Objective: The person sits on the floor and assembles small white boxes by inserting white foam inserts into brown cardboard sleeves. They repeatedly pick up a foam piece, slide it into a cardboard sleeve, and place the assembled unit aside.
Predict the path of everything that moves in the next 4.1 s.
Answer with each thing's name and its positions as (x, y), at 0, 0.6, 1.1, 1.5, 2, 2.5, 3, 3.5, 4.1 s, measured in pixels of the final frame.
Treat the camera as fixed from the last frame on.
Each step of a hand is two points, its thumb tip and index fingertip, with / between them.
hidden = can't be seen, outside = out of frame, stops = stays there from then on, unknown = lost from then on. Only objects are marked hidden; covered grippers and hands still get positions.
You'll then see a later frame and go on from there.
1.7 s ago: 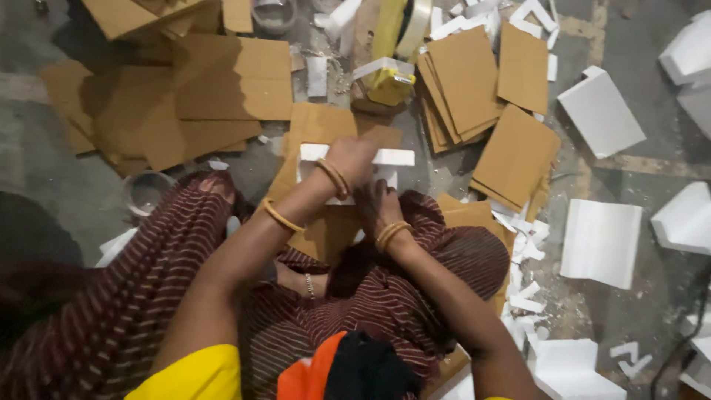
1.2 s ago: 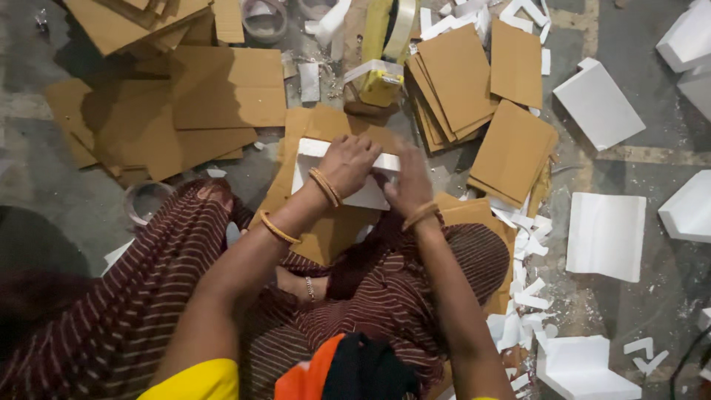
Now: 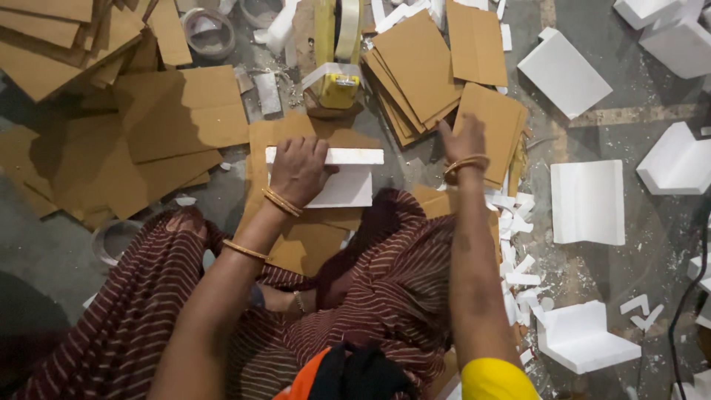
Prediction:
white L-shaped foam insert: (339, 174) (341, 173) (277, 156) (343, 161) (336, 154) (330, 147) (327, 145) (331, 143) (332, 142)
creased brown cardboard piece: (492, 131) (496, 124) (345, 187) (323, 208) (317, 191) (321, 181) (321, 182) (326, 178) (330, 174)
folded brown cardboard piece: hidden hidden (466, 138) (466, 138) (466, 138) (466, 138) (466, 138) (466, 138) (479, 103)
left hand: (336, 168)/(323, 152) (333, 167)/(321, 152) (330, 161)/(322, 149) (326, 175)/(325, 155) (329, 167)/(315, 146) (323, 163)/(309, 141) (313, 156)/(309, 139) stops
right hand: (438, 121)/(467, 113) (492, 149)/(504, 139) (382, 224)/(367, 199) (363, 228)/(347, 214) (315, 212)/(311, 181) (321, 207)/(316, 180) (321, 210)/(313, 178) (403, 145)/(413, 132) (471, 134)/(480, 124)

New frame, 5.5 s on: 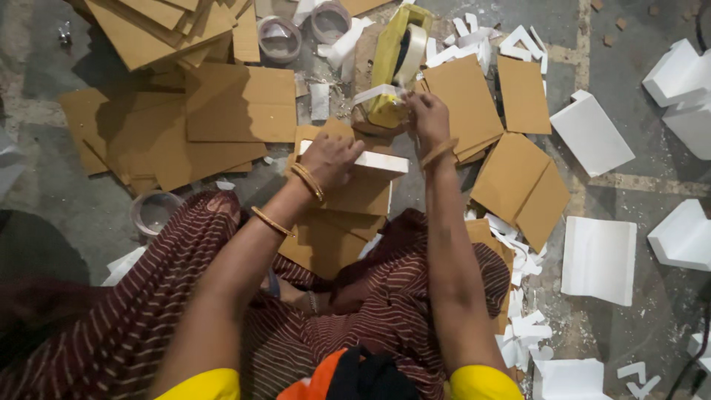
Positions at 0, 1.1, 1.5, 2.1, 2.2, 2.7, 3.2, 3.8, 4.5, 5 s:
white L-shaped foam insert: (367, 161) (375, 147) (374, 145) (381, 179) (381, 182) (390, 171) (385, 167) (408, 161) (404, 156) (388, 162)
creased brown cardboard piece: (361, 191) (363, 185) (366, 183) (365, 209) (365, 210) (382, 202) (381, 200) (381, 193) (388, 192) (386, 198)
left hand: (347, 171)/(354, 150) (355, 161)/(362, 137) (355, 161)/(359, 140) (355, 191)/(372, 169) (352, 190)/(369, 165) (350, 161)/(357, 148) (344, 163)/(353, 150) (366, 156)/(369, 138) (362, 166)/(367, 139) (354, 163)/(366, 143)
right hand: (410, 93)/(405, 100) (404, 172)/(409, 163) (401, 126)/(394, 127) (398, 173)/(399, 167) (407, 161)/(411, 151) (427, 197)/(429, 173) (406, 88)/(406, 99) (373, 171)/(370, 170) (406, 164)/(405, 164) (393, 139)/(401, 140)

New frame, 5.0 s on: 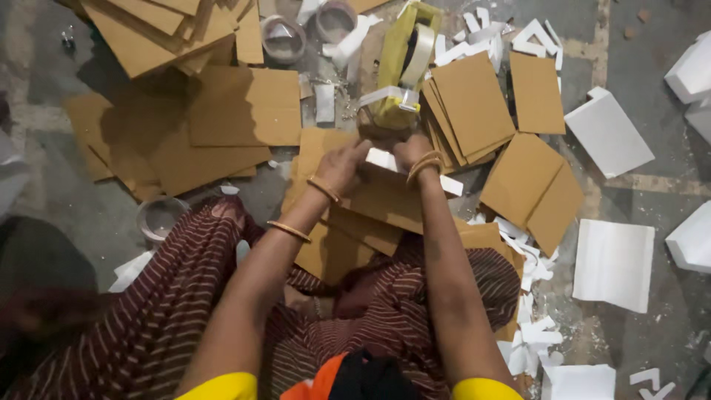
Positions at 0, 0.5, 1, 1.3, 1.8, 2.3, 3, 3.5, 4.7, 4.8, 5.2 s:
white L-shaped foam insert: (391, 163) (395, 164) (397, 167) (395, 167) (394, 170) (393, 168) (392, 165) (392, 166) (325, 145) stops
creased brown cardboard piece: (389, 199) (388, 198) (388, 197) (385, 200) (382, 205) (385, 204) (377, 197) (377, 198) (347, 189) stops
left hand: (357, 165)/(369, 145) (353, 170)/(362, 152) (355, 171)/(365, 153) (355, 181)/(363, 149) (377, 183)/(377, 155) (377, 179)/(378, 155) (368, 182)/(364, 148) (359, 171)/(364, 136) (372, 159)/(370, 138) (368, 161)/(367, 143) (362, 156)/(362, 147)
right hand: (396, 140)/(404, 141) (381, 139)/(381, 139) (377, 148)/(377, 134) (378, 151)/(375, 139) (378, 152)/(372, 140) (376, 140)/(375, 132) (401, 192)/(402, 157) (399, 192)/(401, 154) (422, 179)/(430, 163) (429, 159)/(432, 147) (411, 90)/(409, 97)

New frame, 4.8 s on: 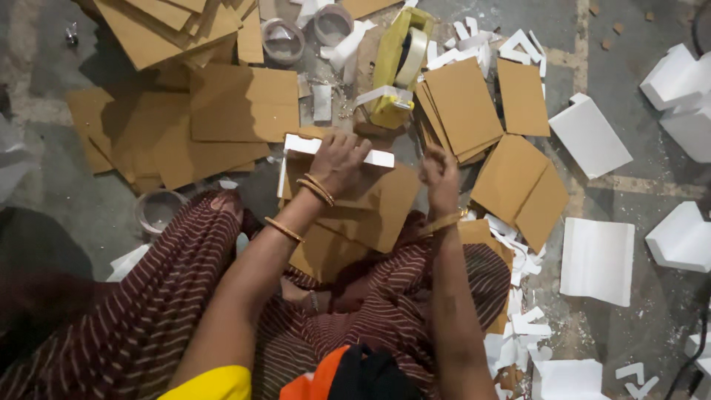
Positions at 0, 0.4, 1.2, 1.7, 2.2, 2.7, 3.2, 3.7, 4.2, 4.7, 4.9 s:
white L-shaped foam insert: (322, 147) (322, 149) (328, 143) (331, 143) (329, 140) (362, 162) (373, 168) (393, 167) (390, 162) (415, 161) (416, 157)
creased brown cardboard piece: (348, 190) (349, 188) (351, 187) (357, 184) (356, 182) (356, 198) (362, 202) (384, 195) (383, 192) (391, 191) (392, 187)
left hand: (365, 161)/(364, 143) (359, 157)/(360, 149) (366, 155)/(369, 145) (362, 153)/(367, 143) (360, 153)/(367, 142) (377, 168)/(385, 162) (372, 168)/(378, 160) (347, 155)/(360, 147) (349, 156)/(366, 142) (377, 159)/(378, 142) (391, 156)/(379, 142)
right hand: (425, 160)/(428, 148) (407, 93)/(405, 99) (390, 177)/(389, 177) (397, 165)/(404, 145) (389, 130)/(381, 128) (390, 172)/(387, 167) (389, 194)/(397, 170) (452, 157)/(447, 137) (412, 121)/(407, 125) (383, 175)/(381, 172) (382, 172)/(379, 172)

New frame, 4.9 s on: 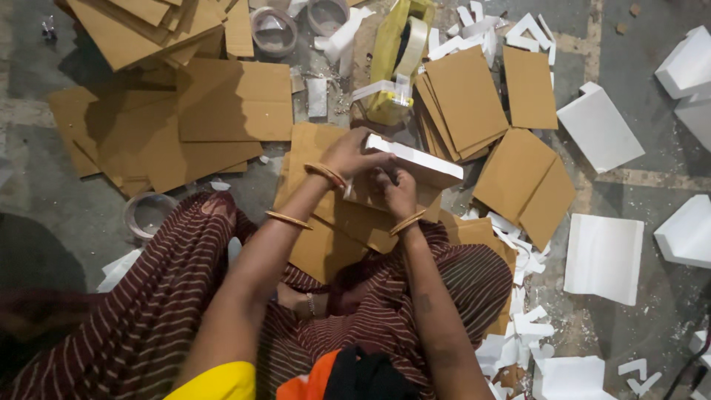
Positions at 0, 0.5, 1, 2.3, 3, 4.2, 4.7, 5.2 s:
white L-shaped foam insert: (413, 157) (415, 153) (413, 152) (402, 152) (402, 170) stops
left hand: (387, 157)/(375, 142) (370, 165)/(368, 145) (369, 167)/(367, 141) (369, 168)/(370, 141) (361, 174)/(361, 161) (387, 167)/(400, 144) (388, 165)/(390, 156) (390, 171)/(396, 153)
right hand: (379, 172)/(376, 172) (387, 175)/(397, 172) (399, 177)/(403, 185) (398, 123)/(396, 126) (380, 153)/(383, 151) (407, 188)/(407, 158) (405, 188)/(405, 160) (405, 182)/(409, 153)

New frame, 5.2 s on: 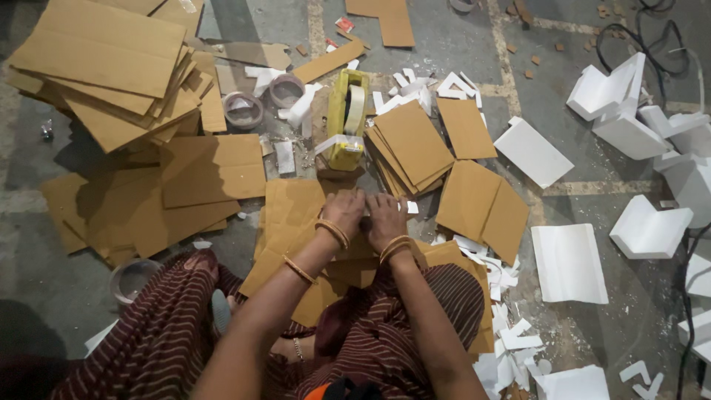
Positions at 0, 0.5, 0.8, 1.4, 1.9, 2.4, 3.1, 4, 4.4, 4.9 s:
white L-shaped foam insert: (369, 211) (364, 209) (366, 208) (368, 208) (415, 167) (211, 276) hidden hidden hidden hidden
creased brown cardboard piece: (359, 239) (357, 238) (356, 238) (361, 241) (396, 195) hidden hidden hidden hidden hidden
wide brown cardboard sheet: (353, 272) (353, 272) (353, 272) (353, 272) (353, 272) (344, 242) (377, 227) (360, 224) (342, 224) (348, 226)
white L-shaped foam insert: (569, 263) (569, 263) (569, 263) (569, 263) (569, 263) (569, 263) (569, 263) (569, 263) (557, 253) (568, 235)
left hand: (355, 214)/(358, 196) (348, 213)/(354, 192) (349, 208)/(356, 192) (357, 209)/(364, 181) (338, 213)/(316, 180) (324, 240)/(313, 222) (332, 238)/(335, 209) (331, 241)/(333, 194) (311, 248)/(304, 207) (313, 243)/(311, 207)
right hand: (370, 221)/(368, 195) (373, 222)/(366, 198) (372, 225)/(366, 197) (375, 222)/(371, 191) (420, 207)/(434, 193) (303, 230)/(310, 213) (536, 256)/(568, 250) (540, 291)/(558, 290) (555, 288)/(614, 284) (581, 279)/(619, 283)

